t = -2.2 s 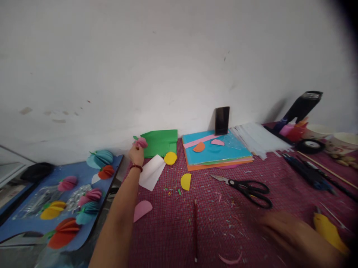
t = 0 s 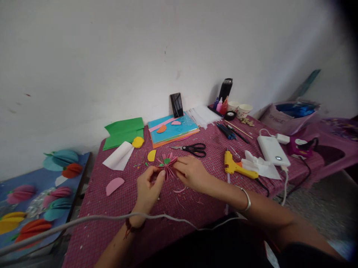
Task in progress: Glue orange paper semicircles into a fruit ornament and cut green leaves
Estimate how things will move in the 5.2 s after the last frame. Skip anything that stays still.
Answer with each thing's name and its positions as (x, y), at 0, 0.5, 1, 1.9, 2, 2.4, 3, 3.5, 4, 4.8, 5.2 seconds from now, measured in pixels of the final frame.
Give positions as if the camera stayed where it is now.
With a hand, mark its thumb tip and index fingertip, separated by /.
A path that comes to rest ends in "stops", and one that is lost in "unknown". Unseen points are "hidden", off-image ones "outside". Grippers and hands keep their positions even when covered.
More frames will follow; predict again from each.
pink paper fruit ornament with green leaf: (167, 165) (168, 169) (166, 175) (165, 175) (163, 171) (161, 171) (162, 171) (162, 171) (167, 175) (164, 178) (161, 176)
left hand: (163, 172)/(164, 175) (162, 175)/(166, 176) (163, 175)/(164, 176) (162, 176)/(162, 178) (161, 177)/(161, 178) (157, 175)/(158, 177) (158, 173)/(157, 176) (159, 173)/(158, 176) (163, 178)/(164, 177) (159, 180)/(155, 178) (157, 178)/(154, 177)
right hand: (174, 169)/(173, 171) (173, 170)/(171, 174) (170, 172)/(169, 175) (169, 170)/(169, 173) (171, 171)/(169, 173) (173, 172)/(173, 173) (177, 171)/(173, 172) (176, 173)/(171, 174) (175, 175)/(173, 179) (183, 173)/(175, 173) (180, 180)/(174, 182)

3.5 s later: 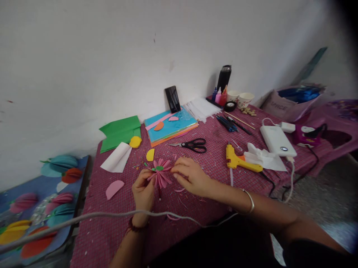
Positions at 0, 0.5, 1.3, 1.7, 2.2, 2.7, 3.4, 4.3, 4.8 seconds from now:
pink paper fruit ornament with green leaf: (161, 173) (166, 176) (161, 181) (159, 180) (165, 184) (166, 182) (166, 182) (167, 187) (167, 185)
left hand: (157, 175)/(156, 178) (162, 180)/(162, 179) (157, 183)/(153, 181) (155, 181)/(151, 180) (162, 188)/(163, 186) (161, 189)/(163, 189) (160, 188)/(162, 187) (166, 189)/(167, 190) (165, 186)/(168, 188)
right hand: (175, 174)/(170, 175) (174, 176)/(172, 180) (181, 176)/(173, 176) (179, 183)/(172, 186) (174, 192)/(164, 190) (186, 174)/(177, 176) (181, 178)/(175, 179) (175, 193)/(169, 193) (173, 189)/(169, 189)

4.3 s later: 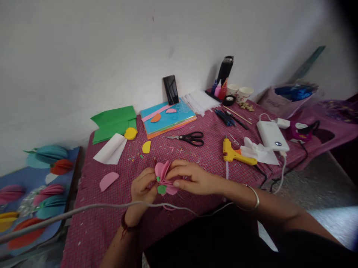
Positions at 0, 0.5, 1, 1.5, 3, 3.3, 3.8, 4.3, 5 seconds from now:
pink paper fruit ornament with green leaf: (165, 178) (165, 177) (165, 181) (163, 175) (94, 203) (95, 206) (116, 205) (123, 208) (127, 204)
left hand: (163, 181)/(164, 182) (162, 178)/(165, 179) (161, 180)/(166, 182) (156, 175)/(159, 176) (82, 212)/(79, 222) (90, 212)/(86, 222) (109, 209)/(105, 219) (120, 204)/(120, 202) (120, 200)/(123, 194)
right hand: (173, 185)/(167, 185) (171, 181)/(166, 181) (174, 181)/(168, 179) (176, 171)/(169, 168) (119, 213)/(106, 217) (123, 208)/(106, 205) (128, 201)/(128, 200) (136, 200)/(130, 207) (131, 220)/(131, 206)

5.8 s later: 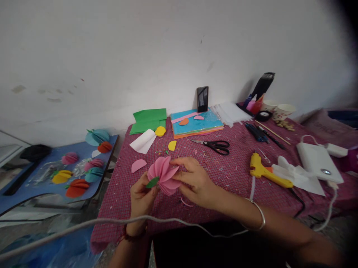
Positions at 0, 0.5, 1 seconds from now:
pink paper fruit ornament with green leaf: (164, 176) (165, 177) (157, 178)
left hand: (159, 184)/(157, 185) (160, 184)/(156, 183) (151, 176)/(157, 170)
right hand: (180, 181)/(166, 179) (177, 187)/(163, 179) (174, 191)/(165, 182)

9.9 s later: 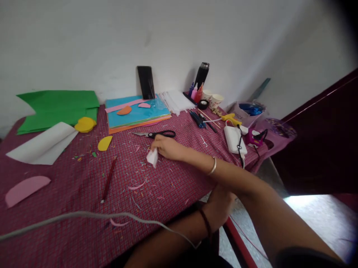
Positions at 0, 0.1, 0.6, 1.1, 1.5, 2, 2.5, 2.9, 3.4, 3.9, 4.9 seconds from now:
white tissue: (153, 156) (162, 152) (147, 166) (169, 195) (156, 217) (139, 193) (138, 208) (116, 228) (157, 205) (163, 172) (115, 218)
left hand: (235, 194)/(238, 185) (240, 200)/(244, 185) (211, 212)/(213, 193) (222, 212)/(222, 198) (189, 235)/(191, 225) (185, 236)/(186, 217) (186, 241)/(187, 217) (176, 247)/(179, 233) (161, 242)/(164, 242) (164, 234)/(166, 223) (170, 228)/(169, 225)
right hand: (161, 148)/(156, 153) (165, 142)/(160, 148) (151, 158)/(150, 162) (169, 179)/(168, 185) (166, 204)/(166, 206) (141, 188)/(138, 188) (145, 196)/(144, 197) (126, 211)/(127, 211) (154, 196)/(153, 195) (171, 180)/(165, 179) (130, 193)/(130, 195)

